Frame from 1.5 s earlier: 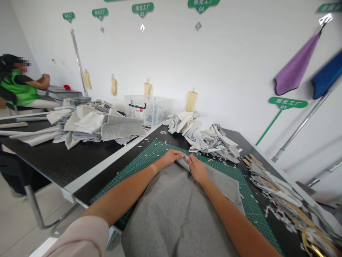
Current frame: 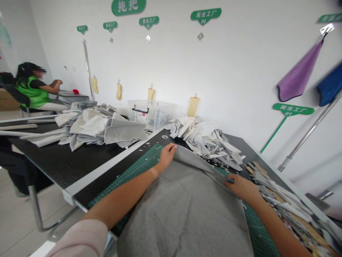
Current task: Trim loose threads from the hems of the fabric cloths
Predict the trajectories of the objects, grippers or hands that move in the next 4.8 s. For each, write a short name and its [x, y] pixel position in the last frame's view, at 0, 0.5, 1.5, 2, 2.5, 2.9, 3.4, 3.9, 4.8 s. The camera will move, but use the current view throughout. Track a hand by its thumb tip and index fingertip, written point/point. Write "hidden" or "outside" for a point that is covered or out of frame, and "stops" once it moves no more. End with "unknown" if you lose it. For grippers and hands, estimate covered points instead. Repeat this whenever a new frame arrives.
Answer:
gray hemmed cloth: [184, 207] [186, 207] [200, 230] [199, 228] [198, 225] stops
small thread snips: [230, 180] [252, 174] [249, 189] hidden hidden hidden hidden hidden hidden
left hand: [176, 146]/[178, 148] [179, 143]/[179, 139] [235, 184]/[235, 183] [235, 182]/[233, 182] stops
right hand: [226, 182]/[227, 181] [246, 175]/[247, 177] [243, 186]/[241, 189] [246, 185]/[242, 191] [244, 187]/[242, 193] [244, 187]/[244, 195] [242, 187]/[242, 195] stops

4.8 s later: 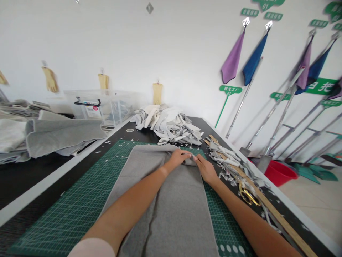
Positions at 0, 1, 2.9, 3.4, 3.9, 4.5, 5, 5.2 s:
gray hemmed cloth: [167, 202] [167, 203] [161, 150] [167, 163] [171, 172] [154, 184] [147, 177] [151, 179]
small thread snips: hidden hidden [231, 143] hidden hidden [203, 151] [209, 156] [210, 156]
left hand: [192, 155]/[192, 156] [193, 157]/[193, 158] outside unknown
right hand: [196, 159]/[197, 164] [197, 158]/[198, 165] [222, 145]/[220, 146] unknown

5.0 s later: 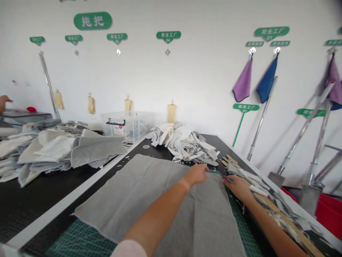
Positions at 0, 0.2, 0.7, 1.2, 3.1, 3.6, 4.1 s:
gray hemmed cloth: [160, 196] [165, 199] [162, 202] [164, 200] [158, 202] [156, 205] [153, 204]
small thread snips: [228, 179] [229, 179] [226, 179] [220, 178] hidden [217, 176] [217, 176]
left hand: [207, 175]/[208, 171] [215, 178]/[213, 172] [214, 178]/[212, 177] [215, 179]/[213, 177] [213, 173]/[215, 174] stops

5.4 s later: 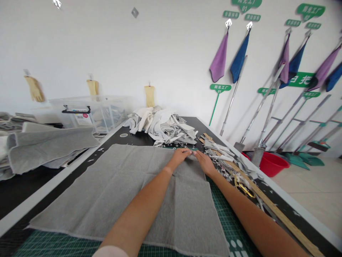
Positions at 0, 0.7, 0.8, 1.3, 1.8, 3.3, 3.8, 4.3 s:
gray hemmed cloth: [134, 189] [134, 190] [134, 190] [134, 190] [133, 191] hidden [179, 154] [152, 193]
small thread snips: [193, 153] [193, 153] [193, 153] [193, 153] [196, 152] hidden [252, 67] [185, 146]

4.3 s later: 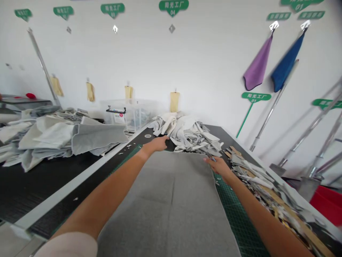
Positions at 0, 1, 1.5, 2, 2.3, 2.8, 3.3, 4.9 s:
gray hemmed cloth: [172, 200] [174, 211] [175, 211] [175, 211] [175, 211] [175, 211] [175, 211] [175, 208]
small thread snips: [212, 158] hidden hidden hidden [204, 163] [204, 162] [204, 163] [209, 165]
left hand: [166, 147]/[169, 141] [200, 160]/[200, 160] [201, 161]/[201, 161] [201, 161]/[201, 162] [201, 162]/[201, 162] [201, 162]/[201, 162] [201, 162]/[202, 162] [199, 153]/[200, 154]

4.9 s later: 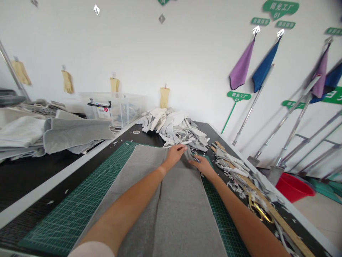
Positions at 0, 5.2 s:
gray hemmed cloth: [163, 201] [74, 130]
small thread snips: [196, 159] [217, 145]
left hand: [186, 148]/[188, 148] [101, 134]/[98, 130]
right hand: [190, 161]/[191, 162] [207, 149]/[207, 152]

